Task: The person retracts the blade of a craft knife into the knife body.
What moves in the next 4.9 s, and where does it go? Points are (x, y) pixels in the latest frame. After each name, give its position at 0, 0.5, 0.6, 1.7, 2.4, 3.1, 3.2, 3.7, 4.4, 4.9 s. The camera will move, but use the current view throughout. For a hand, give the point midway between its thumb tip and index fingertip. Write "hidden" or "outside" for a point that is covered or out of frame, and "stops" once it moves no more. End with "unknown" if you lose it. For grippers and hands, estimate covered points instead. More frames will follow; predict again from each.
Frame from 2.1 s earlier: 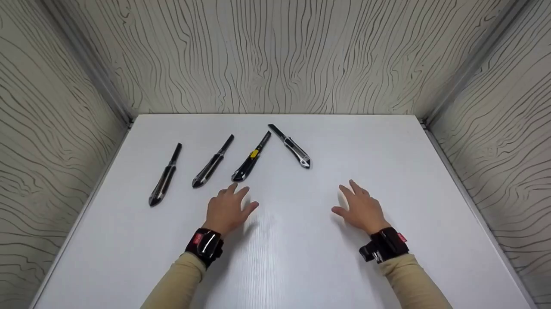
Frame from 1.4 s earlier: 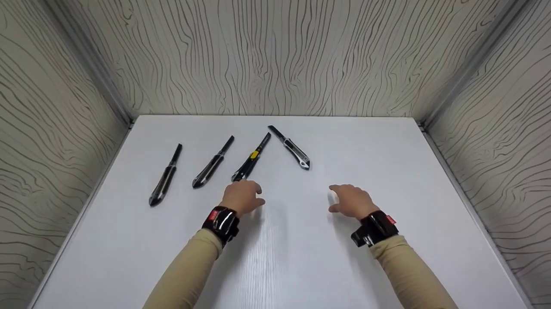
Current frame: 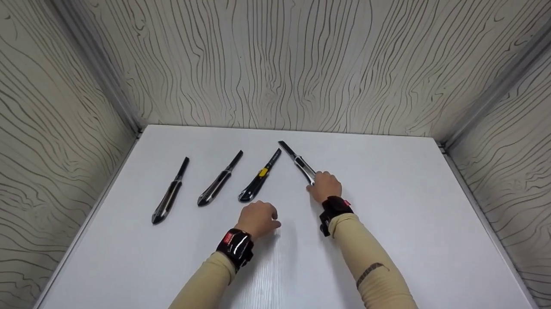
silver and black craft knife: (302, 166) (303, 166) (304, 166) (310, 191) (302, 200) (303, 206) (305, 207) (313, 212) stops
left hand: (284, 229) (283, 228) (284, 228) (307, 220) (315, 224) (309, 229) (310, 231) (316, 236) (314, 248) (315, 251)
right hand: (320, 193) (322, 192) (323, 192) (330, 221) (321, 230) (323, 220) (323, 216) (317, 211) stops

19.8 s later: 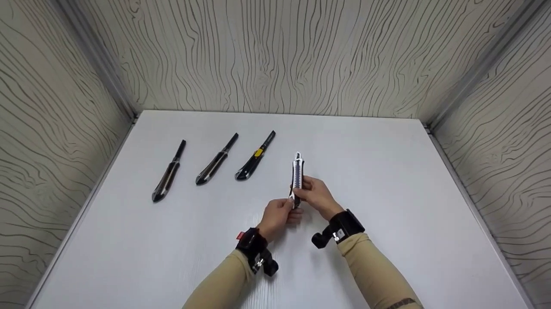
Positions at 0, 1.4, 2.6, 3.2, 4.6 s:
silver and black craft knife: (297, 181) (318, 186) (358, 182) (379, 179) (385, 178)
left hand: (302, 209) (322, 219) (351, 220) (329, 214) (312, 212)
right hand: (300, 192) (320, 196) (358, 196) (381, 192) (392, 191)

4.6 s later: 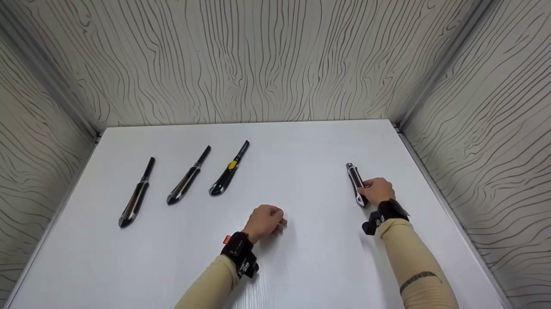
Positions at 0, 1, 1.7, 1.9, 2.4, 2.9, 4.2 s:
black craft knife with yellow slider: (229, 170) (229, 170) (229, 170) (229, 170) (230, 169) (231, 169) (260, 177)
left hand: (290, 221) (255, 212) (218, 194) (219, 193) (228, 195) (228, 195) (257, 208)
right hand: (367, 193) (343, 191) (283, 201) (276, 202) (267, 203) (268, 204) (283, 197)

